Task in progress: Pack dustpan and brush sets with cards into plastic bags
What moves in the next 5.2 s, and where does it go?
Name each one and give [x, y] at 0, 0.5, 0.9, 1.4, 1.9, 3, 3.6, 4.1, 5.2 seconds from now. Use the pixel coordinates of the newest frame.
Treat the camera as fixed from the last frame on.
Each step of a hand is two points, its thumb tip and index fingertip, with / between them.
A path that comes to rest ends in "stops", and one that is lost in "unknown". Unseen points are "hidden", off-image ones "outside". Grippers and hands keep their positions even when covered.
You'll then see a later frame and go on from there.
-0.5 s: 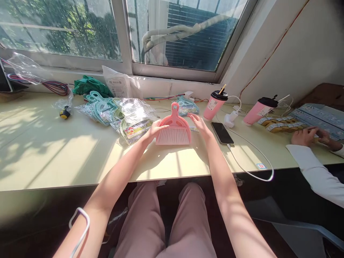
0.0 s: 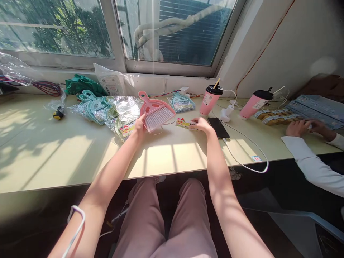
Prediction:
pink dustpan and brush set: [167, 122] [164, 118] [169, 124] [165, 121] [165, 120] [174, 111] [174, 116] [176, 115] [168, 121]
colorful printed card: [185, 124] [168, 127] [170, 128] [167, 127] [168, 124] [177, 116] [177, 120] [180, 119] [174, 122]
clear plastic bag: [127, 109] [127, 109] [127, 109] [127, 109] [127, 109] [128, 109] [130, 110] [132, 114] [136, 116]
right hand: [187, 127]/[190, 123] [172, 130]/[173, 124] [173, 132]/[172, 127] [173, 124]/[176, 112] [176, 117]/[175, 114] [175, 119]/[176, 117] [176, 120]/[177, 118] [179, 120]/[179, 117] [175, 124]/[175, 122]

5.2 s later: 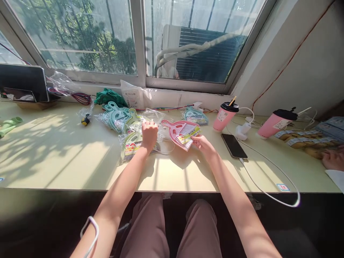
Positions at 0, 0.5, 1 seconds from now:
pink dustpan and brush set: [182, 133] [179, 130] [184, 124]
clear plastic bag: [153, 125] [164, 121] [176, 112]
left hand: [157, 126]/[158, 129] [160, 125]/[164, 123] [163, 123]/[157, 112]

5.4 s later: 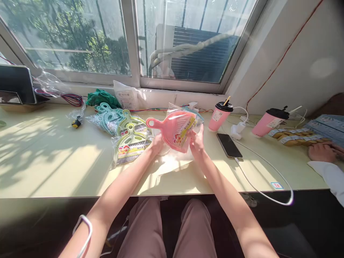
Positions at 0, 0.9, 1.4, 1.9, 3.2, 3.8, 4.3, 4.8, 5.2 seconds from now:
pink dustpan and brush set: [177, 130] [179, 130] [179, 130] [177, 127] [171, 130] [178, 131] [179, 126] [170, 126] [146, 138]
colorful printed card: [184, 130] [186, 135] [185, 135] [182, 132] [174, 136] [179, 138] [179, 134] [170, 136] [147, 147]
clear plastic bag: [178, 131] [181, 131] [180, 132] [179, 129] [172, 133] [177, 134] [179, 129] [170, 130] [146, 142]
right hand: [187, 130]/[200, 124] [186, 134]/[200, 133] [186, 134]/[202, 132] [183, 134]/[201, 127] [190, 127]/[190, 130] [189, 132]/[189, 129] [192, 129]/[191, 129] [185, 135]/[183, 134] [163, 143]/[162, 139]

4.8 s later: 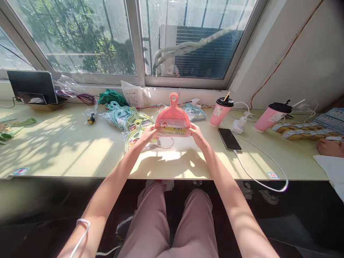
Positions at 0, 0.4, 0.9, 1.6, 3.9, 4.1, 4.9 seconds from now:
pink dustpan and brush set: [173, 120] [151, 131] [154, 135] [158, 134] [168, 129] [167, 130] [160, 131]
colorful printed card: [173, 130] [152, 138] [156, 141] [158, 141] [167, 137] [166, 137] [159, 138]
clear plastic bag: [173, 124] [151, 135] [154, 139] [158, 138] [168, 135] [167, 135] [160, 135]
left hand: [163, 128]/[164, 128] [138, 147]/[135, 142] [139, 154]/[143, 153] [144, 149]/[147, 153] [154, 134]/[151, 137] unknown
right hand: [186, 129]/[185, 128] [166, 136]/[165, 132] unknown

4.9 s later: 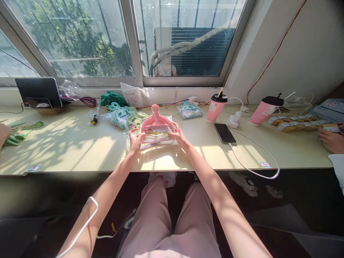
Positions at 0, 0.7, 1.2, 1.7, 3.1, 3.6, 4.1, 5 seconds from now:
pink dustpan and brush set: [157, 128] [142, 124] [142, 113] [144, 118] stops
colorful printed card: [157, 135] hidden hidden hidden [144, 122] [144, 122] [144, 122] hidden
clear plastic bag: [157, 132] [142, 125] [142, 114] [144, 119] stops
teal dustpan: [190, 110] [190, 110] [189, 111] [193, 125] [171, 125] [165, 120] [172, 119] [176, 120]
teal hand brush: hidden hidden [189, 111] [193, 125] [172, 126] [165, 120] [173, 119] [177, 120]
colorful printed card: hidden hidden [190, 115] hidden [171, 130] [168, 125] [177, 125] [179, 125]
clear plastic bag: hidden hidden hidden hidden hidden [165, 118] [170, 120] [149, 118]
left hand: [143, 133]/[137, 128] [148, 131]/[150, 124] [148, 120]/[149, 114] [154, 120]/[157, 117] [166, 122]/[167, 122] unknown
right hand: [166, 132]/[169, 122] [181, 125]/[175, 116] [189, 121]/[188, 119] [182, 129]/[185, 123] [171, 134]/[172, 132] [173, 129]/[171, 131] [179, 122]/[180, 124] [182, 122]/[186, 122]

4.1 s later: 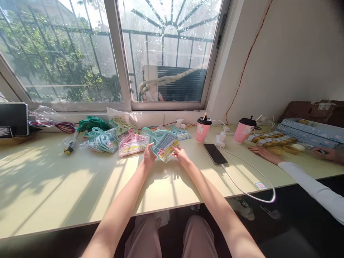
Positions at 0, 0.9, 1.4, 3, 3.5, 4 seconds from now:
teal dustpan: [163, 143] [168, 144] [173, 136] [168, 159] [165, 152] [160, 146]
teal hand brush: [164, 143] [168, 144] [174, 137] [188, 157] [189, 157] [184, 148]
colorful printed card: [168, 149] [171, 149] [175, 141] hidden hidden hidden
clear plastic bag: [161, 145] [138, 143] [131, 145] stops
left hand: [154, 143]/[157, 141] [132, 143]/[138, 138] [155, 136]/[158, 136] [162, 150]/[155, 152] [157, 144]/[155, 143] [153, 142]/[153, 143]
right hand: [171, 146]/[172, 147] [174, 146]/[178, 145] [178, 140]/[182, 143] [190, 146]/[191, 148] [192, 147]/[193, 148] [186, 137]/[187, 138]

